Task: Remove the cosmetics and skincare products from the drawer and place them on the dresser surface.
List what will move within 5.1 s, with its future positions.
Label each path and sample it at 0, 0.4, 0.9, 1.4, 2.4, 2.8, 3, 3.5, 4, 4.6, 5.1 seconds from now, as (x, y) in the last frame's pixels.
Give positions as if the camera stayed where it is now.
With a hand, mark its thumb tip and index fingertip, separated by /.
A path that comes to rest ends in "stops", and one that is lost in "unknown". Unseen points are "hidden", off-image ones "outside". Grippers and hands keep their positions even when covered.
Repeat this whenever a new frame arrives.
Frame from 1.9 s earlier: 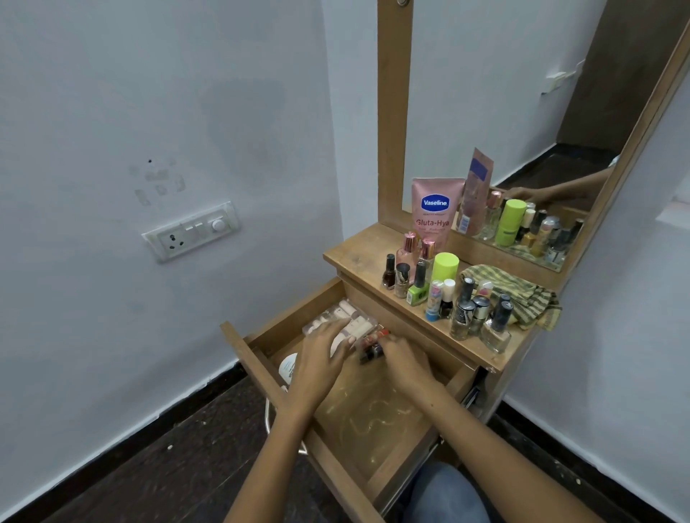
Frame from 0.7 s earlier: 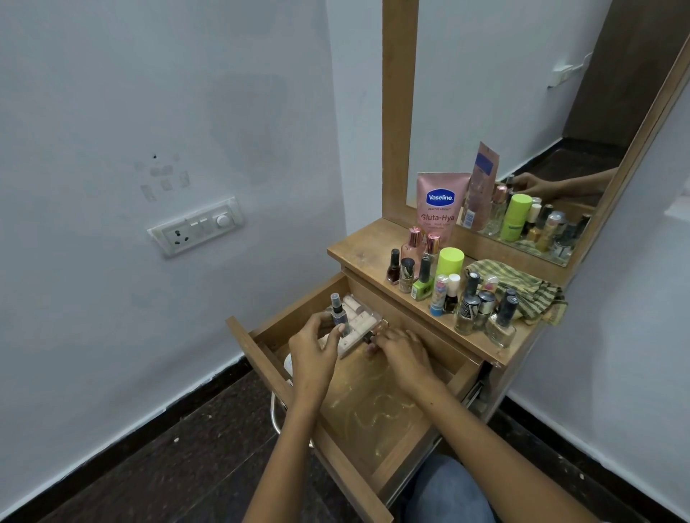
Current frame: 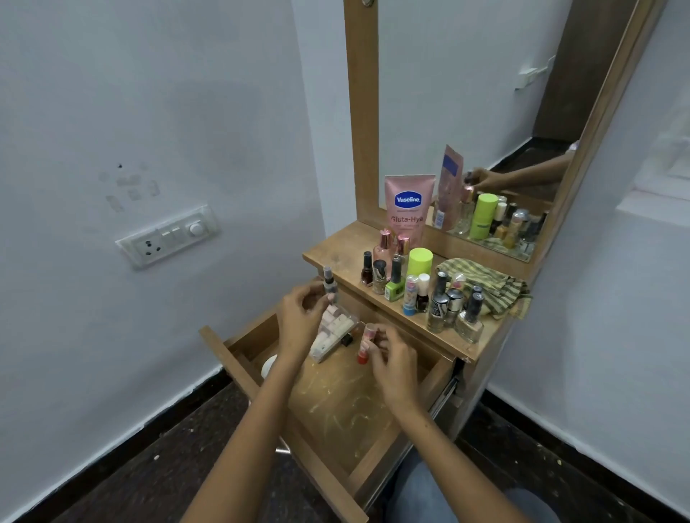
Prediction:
small spray bottle with black nozzle: (330, 286) (352, 263) (360, 255) stops
pink and red lip balm tube: (367, 344) (367, 340) (371, 334) (314, 317) (344, 263) (352, 259) stops
small beige bottle with black cap: (346, 340) (346, 340) (346, 340) (346, 340) (358, 332) (363, 304) (355, 273) (329, 259) (344, 261) stops
round white cream jar: (270, 368) (270, 368) (270, 368) (270, 368) (270, 368) (270, 368) (270, 368) (270, 368) (270, 368) (270, 368) (288, 369)
left hand: (333, 294)/(330, 284) (355, 270)/(348, 262) (352, 314)/(352, 294) (324, 329)/(319, 314) (348, 274)/(346, 263) (346, 279)/(344, 265) (341, 292)/(342, 276) (337, 273)/(332, 257) (345, 274)/(345, 259) (335, 286)/(329, 265) (287, 365)/(286, 355)
right hand: (368, 343)/(369, 328) (366, 342)/(367, 330) (370, 338)/(369, 326) (355, 324)/(349, 315) (355, 338)/(355, 325) (362, 304)/(365, 291) (355, 280)/(358, 268) (350, 286)/(348, 273) (363, 319)/(356, 310) (363, 335)/(356, 325) (353, 352)/(346, 347)

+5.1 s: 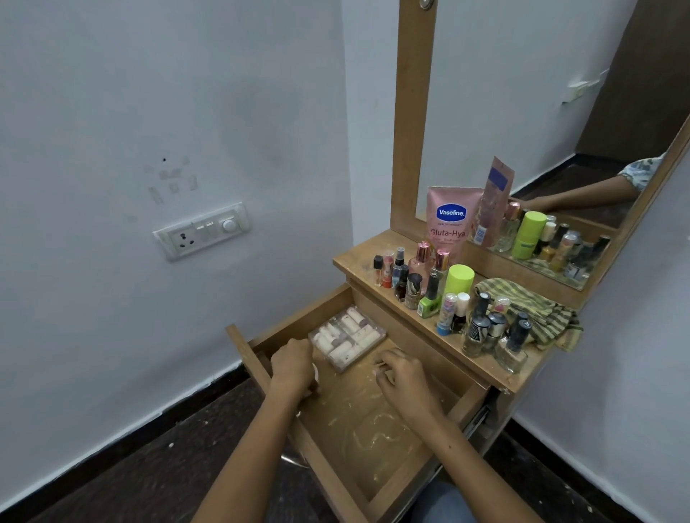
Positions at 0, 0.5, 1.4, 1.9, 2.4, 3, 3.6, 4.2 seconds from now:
clear plastic box of artificial nails: (347, 338) (350, 335) (335, 301) (301, 246) (341, 247) (363, 246) (371, 252) (371, 252)
round white cream jar: (309, 376) (309, 331) (303, 325) (270, 292) (282, 291) (293, 284) (317, 260) (363, 237)
left hand: (309, 372)/(308, 361) (316, 343)/(304, 312) (313, 337)/(298, 305) (285, 300)/(264, 272) (295, 301)/(278, 273) (303, 293)/(287, 267) (326, 269)/(314, 248) (368, 252)/(370, 229)
right hand: (378, 366)/(371, 360) (342, 366)/(346, 342) (353, 316)/(343, 293) (327, 265)/(323, 249) (350, 272)/(342, 268) (342, 283)/(346, 249) (329, 312)/(337, 281) (365, 349)/(367, 330)

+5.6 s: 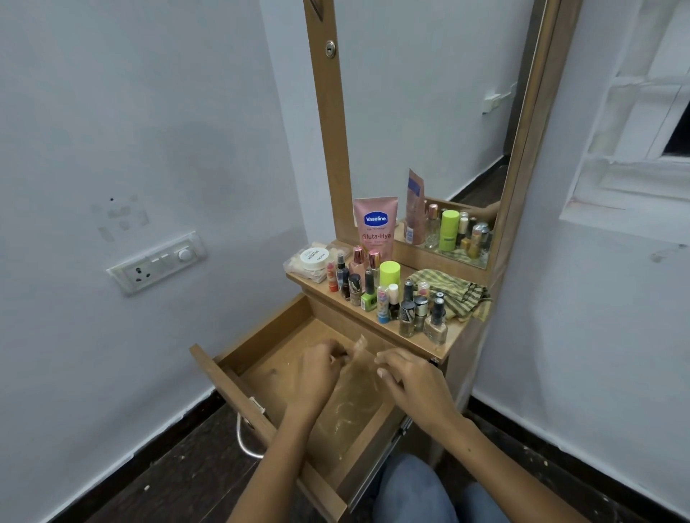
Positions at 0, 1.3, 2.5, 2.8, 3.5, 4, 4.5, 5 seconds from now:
small beige bottle with black cap: (342, 359) (336, 279) (319, 288) (319, 289) (316, 286) (330, 284) stops
left hand: (344, 356)/(350, 354) (339, 287)/(334, 283) (323, 289)/(320, 279) (325, 287)/(314, 273) (321, 286)/(315, 275) (337, 287)/(317, 274) (338, 291)/(335, 288) (338, 292)/(322, 280)
right hand: (381, 369)/(375, 360) (377, 340)/(369, 331) (370, 350)/(362, 343) stops

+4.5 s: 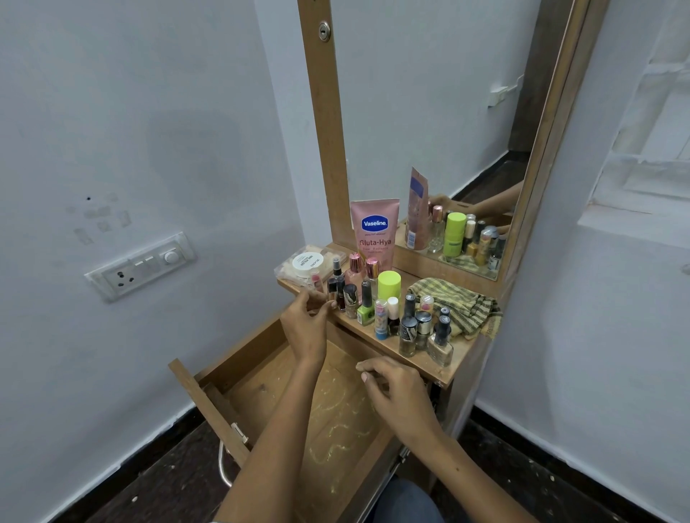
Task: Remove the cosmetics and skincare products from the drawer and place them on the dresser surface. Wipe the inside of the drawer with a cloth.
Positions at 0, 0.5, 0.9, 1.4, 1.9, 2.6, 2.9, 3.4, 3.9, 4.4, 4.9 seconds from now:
yellow-green checked cloth: (458, 304) (458, 304) (458, 304) (458, 304) (453, 302) (504, 418) (343, 411) (282, 413) (293, 383) (266, 378) (275, 388)
left hand: (332, 302)/(329, 299) (332, 303)/(315, 290) (334, 305)/(319, 293) (381, 352)/(358, 320) (465, 401)/(448, 359) (434, 403)/(407, 357) (283, 388)/(261, 355) (244, 421)/(226, 381) (238, 426)/(207, 383) stops
right hand: (366, 371)/(357, 362) (367, 372)/(356, 364) (369, 371)/(358, 362) (477, 314)/(471, 294) (456, 319)/(449, 297) (490, 398)/(477, 391) (349, 393)/(344, 384) (283, 432)/(266, 410) (299, 401)/(279, 379) (270, 385)/(258, 364) (277, 408)/(259, 384)

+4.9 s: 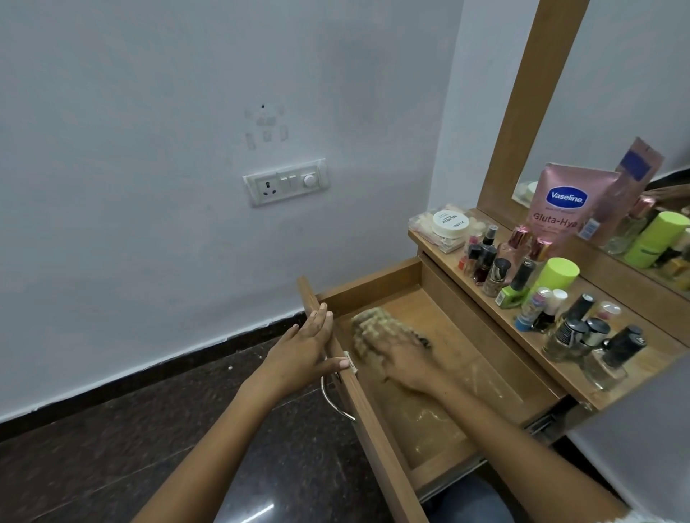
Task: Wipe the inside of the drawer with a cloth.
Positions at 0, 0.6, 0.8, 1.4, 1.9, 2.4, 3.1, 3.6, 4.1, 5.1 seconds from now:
yellow-green checked cloth: (383, 333) (367, 324) (376, 331) (370, 330) (418, 311) (426, 355) (423, 307) (456, 369) (404, 391) (434, 353)
left hand: (349, 359)/(332, 306) (348, 361)/(333, 308) (349, 361)/(334, 307) (348, 359)/(335, 308) (348, 357)/(334, 307) (356, 365)/(342, 321) (362, 370)/(348, 326) (364, 376)/(346, 328) (372, 402)/(355, 346) (371, 400)/(355, 347)
right hand: (378, 351)/(365, 324) (356, 343)/(333, 315) (359, 349)/(337, 325) (355, 347)/(337, 322) (398, 318)/(392, 295) (387, 361)/(392, 334) (390, 309)/(412, 290) (433, 360)/(448, 341) (410, 397)/(389, 366) (431, 352)/(424, 324)

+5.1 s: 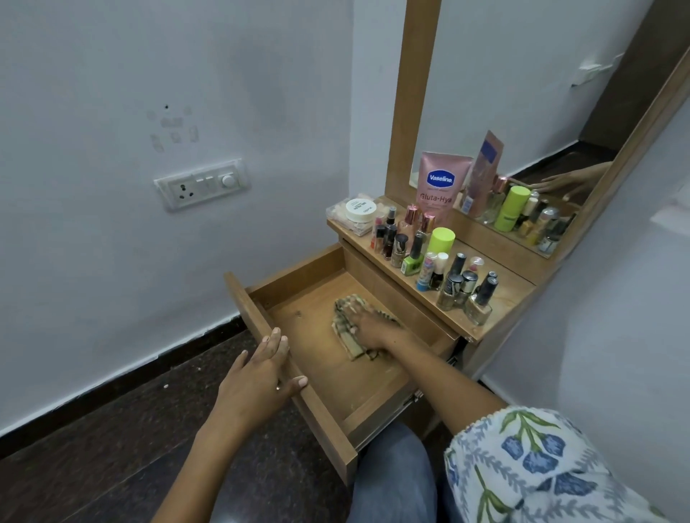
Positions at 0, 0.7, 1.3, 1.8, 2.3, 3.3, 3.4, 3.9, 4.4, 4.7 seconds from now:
yellow-green checked cloth: (359, 325) (371, 342) (336, 381) (350, 365) (383, 342) (370, 346) (370, 341) (373, 362) (401, 344) (370, 364)
left hand: (304, 371)/(286, 328) (309, 375)/(297, 332) (324, 386)/(305, 346) (326, 393)/(305, 350) (325, 394)/(303, 349) (325, 393)/(298, 346) (325, 392)/(299, 346) (325, 391)/(300, 346) (328, 391)/(304, 349) (328, 392)/(300, 345)
right hand: (357, 325)/(349, 302) (355, 360)/(361, 344) (353, 387)/(352, 381) (363, 364)/(363, 361) (398, 337)/(398, 334) (341, 371)/(354, 345) (342, 361)/(360, 329) (348, 366)/(360, 372) (357, 344)/(393, 348) (347, 358)/(368, 372)

